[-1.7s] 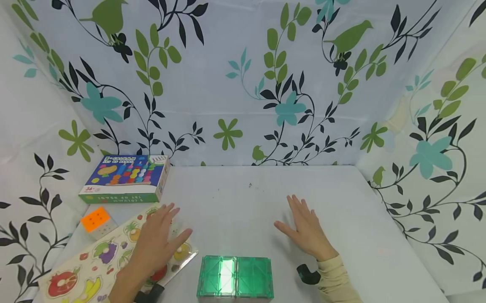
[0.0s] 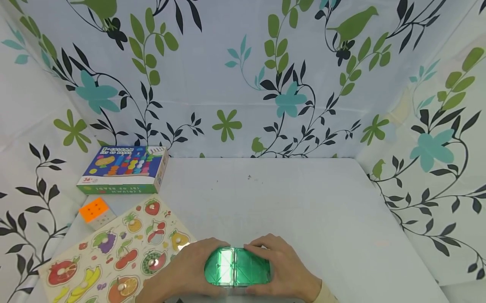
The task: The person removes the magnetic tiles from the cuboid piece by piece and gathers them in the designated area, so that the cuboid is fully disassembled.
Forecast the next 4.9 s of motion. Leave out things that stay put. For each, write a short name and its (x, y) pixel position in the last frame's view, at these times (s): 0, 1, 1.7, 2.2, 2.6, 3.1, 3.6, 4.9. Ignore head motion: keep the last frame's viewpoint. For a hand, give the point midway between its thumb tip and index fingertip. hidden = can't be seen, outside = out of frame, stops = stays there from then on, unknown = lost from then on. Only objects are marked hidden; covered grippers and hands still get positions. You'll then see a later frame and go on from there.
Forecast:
green square magnetic tile: (252, 267) (252, 267) (268, 233) (273, 183) (266, 173) stops
right hand: (239, 267) (242, 268) (260, 233) (266, 185) (260, 175) (262, 174) (266, 180) (262, 266)

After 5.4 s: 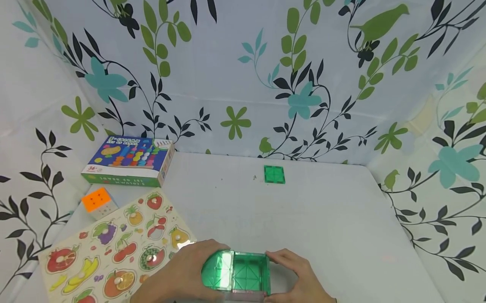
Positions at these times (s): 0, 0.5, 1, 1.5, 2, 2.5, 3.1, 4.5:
green square magnetic tile: (266, 274) (271, 274) (299, 234) (309, 188) (301, 181) (303, 181) stops
right hand: (261, 273) (271, 268) (295, 230) (301, 188) (293, 179) (294, 181) (296, 179) (289, 189)

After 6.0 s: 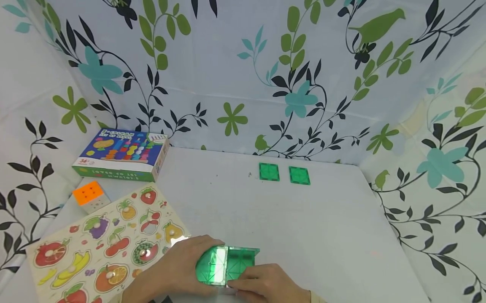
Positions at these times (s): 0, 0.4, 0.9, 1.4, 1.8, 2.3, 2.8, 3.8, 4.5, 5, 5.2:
pink square magnetic tile: (235, 290) (235, 291) (258, 273) (298, 234) (316, 211) (329, 192) (328, 184) (326, 182) (326, 177) stops
right hand: (227, 289) (230, 287) (256, 266) (294, 226) (309, 201) (322, 181) (321, 175) (319, 182) (322, 179) (326, 179) (327, 178)

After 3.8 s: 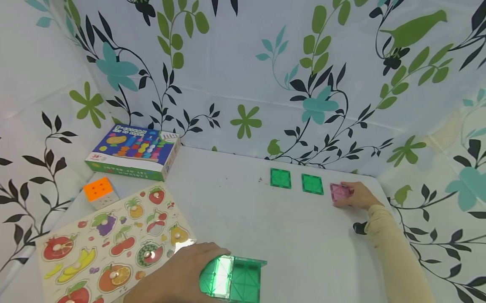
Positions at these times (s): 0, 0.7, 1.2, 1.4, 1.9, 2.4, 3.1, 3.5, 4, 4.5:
green square magnetic tile: (249, 262) (249, 262) (249, 262) (249, 262) (249, 262) (249, 262) (248, 262) (248, 262) (266, 250) (286, 222)
right hand: (333, 192) (336, 189) (340, 190) (342, 189) (318, 198) (274, 246) (240, 260) (242, 259) (263, 241) (279, 210)

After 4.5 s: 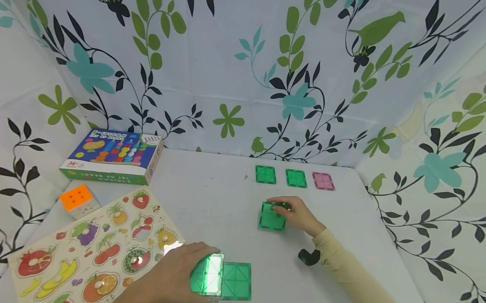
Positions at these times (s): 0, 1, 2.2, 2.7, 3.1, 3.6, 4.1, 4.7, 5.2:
green square magnetic tile: (273, 216) (270, 211) (268, 205) stops
green square magnetic tile: (236, 281) (236, 281) (236, 281) (236, 281) (236, 281) (235, 282) (238, 283) (269, 245) (304, 209)
right hand: (265, 205) (262, 205) (262, 207) (245, 236) (227, 282) (226, 282) (228, 282) (261, 244) (295, 210)

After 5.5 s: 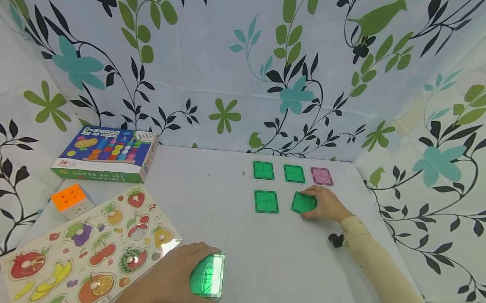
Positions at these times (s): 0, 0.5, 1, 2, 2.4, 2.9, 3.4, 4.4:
left hand: (216, 276) (217, 276) (217, 276) (217, 276) (216, 275) (213, 273) (201, 275) (202, 275)
right hand: (296, 204) (295, 202) (298, 203) (279, 210) (230, 254) (207, 277) (202, 276) (205, 273)

